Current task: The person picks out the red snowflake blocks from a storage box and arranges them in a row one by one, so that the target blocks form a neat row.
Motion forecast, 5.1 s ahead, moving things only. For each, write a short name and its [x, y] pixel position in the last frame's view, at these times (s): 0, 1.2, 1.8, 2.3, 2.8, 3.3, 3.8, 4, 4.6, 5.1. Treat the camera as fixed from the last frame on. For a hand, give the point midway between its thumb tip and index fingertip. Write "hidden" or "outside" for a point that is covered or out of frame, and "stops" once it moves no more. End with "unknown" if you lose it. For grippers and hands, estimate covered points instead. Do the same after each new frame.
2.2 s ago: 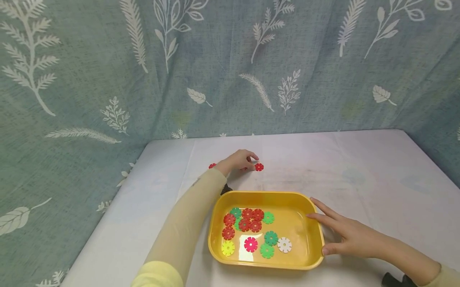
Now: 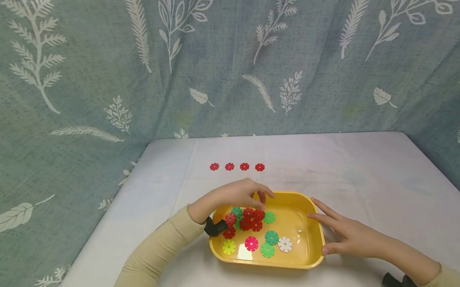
red snowflake block: [259, 215] [259, 215] [259, 215] [259, 215] [259, 215] [254, 218] [252, 222] [251, 219] [258, 184] [272, 155]
left hand: [260, 204] [216, 214] [210, 223] stops
right hand: [304, 232] [279, 211] [253, 214] [242, 216] [244, 221] [245, 229] [243, 225] [242, 221] [249, 186] [263, 157]

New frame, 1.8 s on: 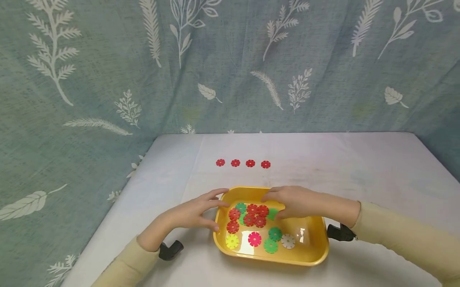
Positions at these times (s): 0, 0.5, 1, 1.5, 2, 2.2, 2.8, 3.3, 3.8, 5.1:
red snowflake block: [262, 211] [262, 211] [262, 211] [260, 214] [258, 218] [257, 215] [266, 181] [280, 153] [283, 154] [282, 165]
right hand: [260, 210] [248, 212] [250, 217] [251, 225] [248, 221] [248, 217] [256, 182] [270, 154] [273, 154] [273, 166]

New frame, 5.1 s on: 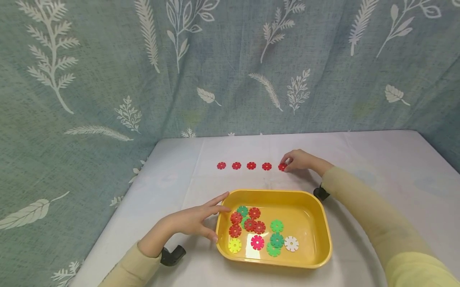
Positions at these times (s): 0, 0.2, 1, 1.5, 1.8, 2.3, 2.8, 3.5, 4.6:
right hand: [274, 168] [274, 168] [278, 151] [272, 166] [261, 185] [245, 211] [241, 221] [240, 229] [239, 225]

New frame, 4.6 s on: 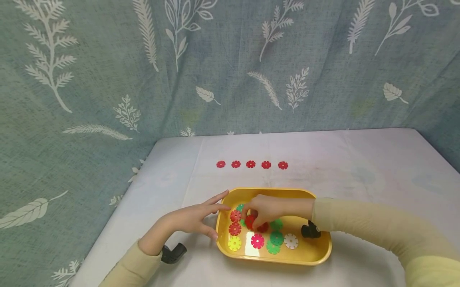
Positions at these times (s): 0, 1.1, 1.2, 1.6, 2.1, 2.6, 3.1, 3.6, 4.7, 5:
red snowflake block: [251, 221] [270, 175] [274, 168] [288, 156] [297, 155] [298, 159] [299, 165] stops
right hand: [239, 224] [260, 177] [264, 171] [276, 157] [285, 155] [287, 161] [289, 166] [289, 166] [286, 153] [279, 158]

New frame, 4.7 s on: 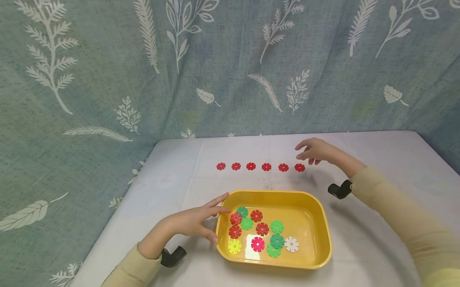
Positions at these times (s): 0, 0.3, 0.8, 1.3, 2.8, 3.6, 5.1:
red snowflake block: [262, 229] [262, 229] [262, 229] [262, 229] [259, 227] [256, 219] [300, 164]
right hand: [287, 154] [280, 160] [260, 184] [249, 209] [251, 233] [246, 222] [289, 165]

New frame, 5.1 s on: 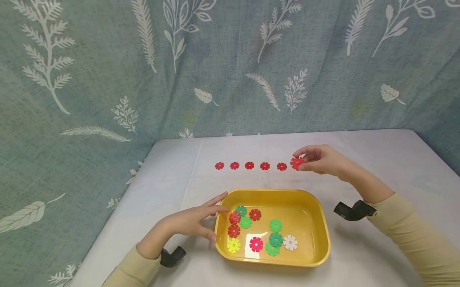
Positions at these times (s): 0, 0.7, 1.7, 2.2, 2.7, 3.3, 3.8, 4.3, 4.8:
red snowflake block: [297, 163] [313, 153] [313, 165] stops
right hand: [287, 164] [303, 153] [303, 163] [305, 167] [307, 157] [292, 153] [265, 179] [248, 199] [243, 212]

